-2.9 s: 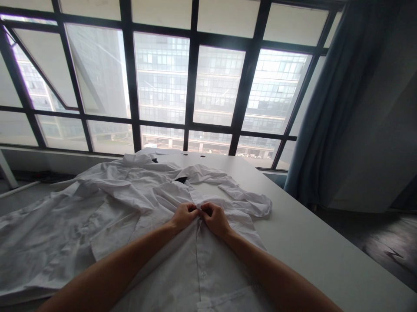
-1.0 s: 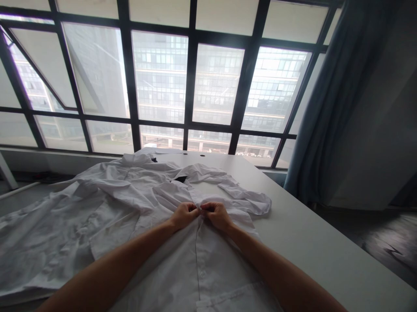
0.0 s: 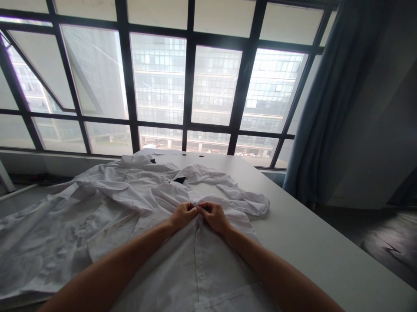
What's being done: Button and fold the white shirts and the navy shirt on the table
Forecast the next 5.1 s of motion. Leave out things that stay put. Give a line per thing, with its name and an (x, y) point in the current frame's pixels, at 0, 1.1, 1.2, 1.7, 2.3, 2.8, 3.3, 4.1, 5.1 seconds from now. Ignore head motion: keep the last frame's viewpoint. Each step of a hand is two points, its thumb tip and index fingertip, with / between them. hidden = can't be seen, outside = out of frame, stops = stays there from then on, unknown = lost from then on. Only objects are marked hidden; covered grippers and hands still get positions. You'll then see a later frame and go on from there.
left hand: (199, 210)/(197, 213) (198, 210)/(197, 215) (198, 211)/(197, 215) (199, 209)/(195, 213) (199, 209)/(195, 212) (199, 208)/(193, 212) (199, 212)/(195, 216) (198, 224)/(193, 209) (196, 205)/(194, 203)
right hand: (198, 209)/(196, 207) (199, 207)/(198, 213) (199, 207)/(199, 214) (200, 206)/(198, 210) (202, 205)/(199, 211) (201, 208)/(199, 210) (204, 212)/(203, 214) (206, 219)/(212, 206) (274, 176)/(275, 177)

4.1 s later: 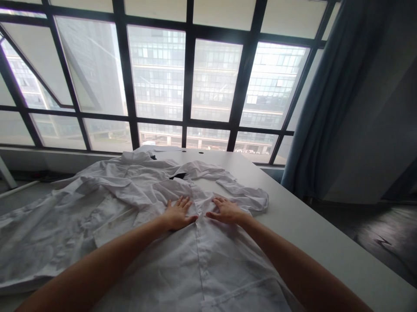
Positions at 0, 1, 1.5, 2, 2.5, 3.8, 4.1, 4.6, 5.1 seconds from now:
white button-up shirt: (198, 243) (198, 235) stops
left hand: (198, 217)/(193, 204) (196, 199)/(194, 198) (181, 189)/(177, 184) (184, 182)/(182, 183) (181, 184)/(183, 175) (197, 202)/(199, 203) (198, 199)/(199, 203) (200, 198)/(200, 200) (199, 196)/(200, 200)
right hand: (206, 213)/(211, 201) (272, 171)/(273, 172) (209, 197)/(205, 196) unknown

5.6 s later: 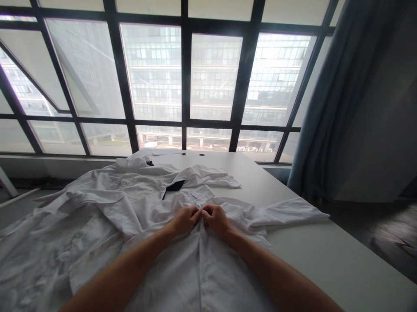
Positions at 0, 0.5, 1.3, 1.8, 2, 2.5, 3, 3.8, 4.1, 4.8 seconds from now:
white button-up shirt: (200, 258) (200, 259) (199, 258) (198, 255) (199, 256) (199, 258) (200, 266) (199, 261) (199, 259) (199, 267)
left hand: (200, 212)/(199, 218) (199, 211)/(199, 216) (201, 208)/(197, 218) (201, 209)/(197, 216) (200, 208)/(198, 216) (199, 211)/(198, 216) (194, 213)/(192, 202) (185, 203)/(186, 200) (184, 201)/(185, 202) (183, 205)/(188, 198)
right hand: (203, 212)/(200, 215) (200, 213)/(200, 215) (201, 213)/(201, 214) (200, 213)/(200, 215) (198, 212)/(200, 215) (202, 211)/(203, 216) (208, 208)/(206, 206) (210, 209)/(210, 204) stops

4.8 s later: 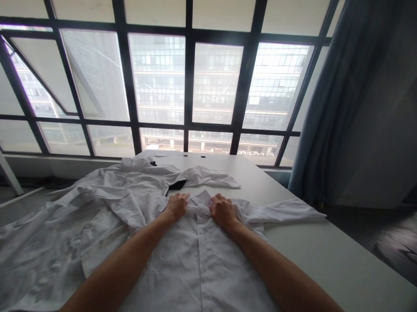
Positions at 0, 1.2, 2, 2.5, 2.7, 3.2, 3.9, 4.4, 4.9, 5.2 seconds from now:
white button-up shirt: (199, 259) (199, 254) (199, 244) (200, 247) (199, 246) (199, 251) (198, 249) (199, 252) stops
right hand: (211, 206)/(211, 200) (210, 206)/(202, 196) (211, 202)/(208, 195) (215, 199)/(212, 197) (217, 196)/(215, 197) (221, 201)/(216, 187) (217, 199)/(215, 195) (217, 205)/(211, 189) (216, 203)/(213, 190) (219, 199)/(215, 188)

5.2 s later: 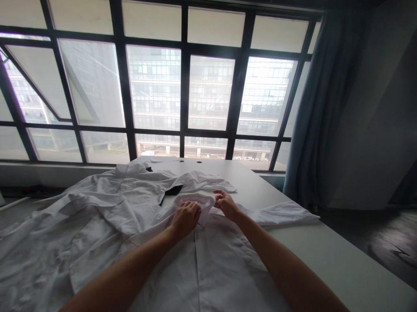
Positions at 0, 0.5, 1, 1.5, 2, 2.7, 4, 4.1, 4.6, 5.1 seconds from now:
white button-up shirt: (197, 263) (197, 263) (197, 264) (197, 264) (197, 266) (197, 235) (200, 217) (200, 222) (201, 231) (203, 240)
left hand: (199, 210)/(199, 213) (200, 213)/(204, 212) (203, 213)/(200, 217) (205, 215)/(200, 220) (180, 206)/(186, 203) (189, 186)/(190, 174) (182, 167)/(177, 162) (185, 177)/(181, 169) (191, 215)/(187, 203) (182, 228)/(180, 215)
right hand: (215, 204)/(212, 193) (213, 207)/(204, 208) (214, 202)/(211, 203) (217, 199)/(214, 200) (217, 216)/(211, 210) (212, 184)/(210, 177) (226, 169)/(228, 166) (223, 177)/(226, 172) (208, 215)/(209, 201) (231, 230)/(231, 217)

